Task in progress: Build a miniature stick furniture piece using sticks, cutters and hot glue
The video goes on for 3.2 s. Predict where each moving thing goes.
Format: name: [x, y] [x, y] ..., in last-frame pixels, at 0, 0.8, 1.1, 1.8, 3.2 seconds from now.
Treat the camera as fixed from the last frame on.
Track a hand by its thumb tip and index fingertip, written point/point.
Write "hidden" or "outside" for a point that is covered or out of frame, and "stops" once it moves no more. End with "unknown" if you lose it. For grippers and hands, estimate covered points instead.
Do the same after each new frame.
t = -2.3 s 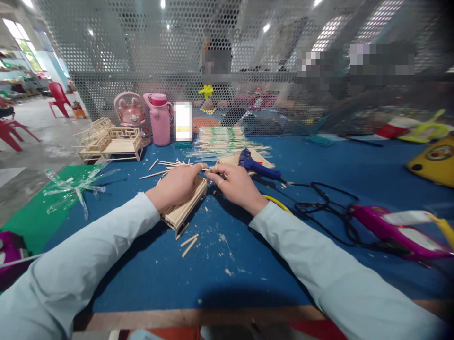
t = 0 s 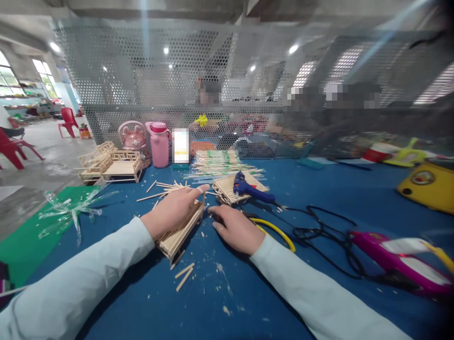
left hand: [190, 202]/[207, 187] [190, 201]/[207, 186] [191, 203]/[207, 186] [187, 197]/[199, 175] [150, 205]/[153, 196]
right hand: [216, 222]/[207, 212] [216, 221]/[207, 207] [215, 221]/[207, 203] [216, 218]/[207, 201] [213, 216]/[201, 202]

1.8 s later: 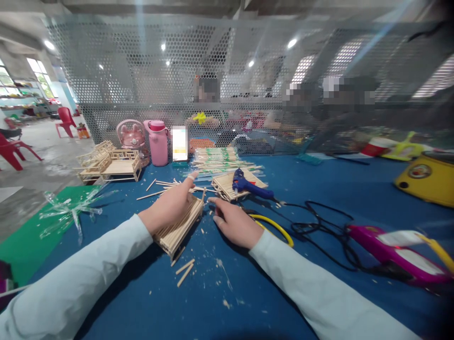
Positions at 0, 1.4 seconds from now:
left hand: [186, 195]/[198, 173] [149, 203]/[152, 195]

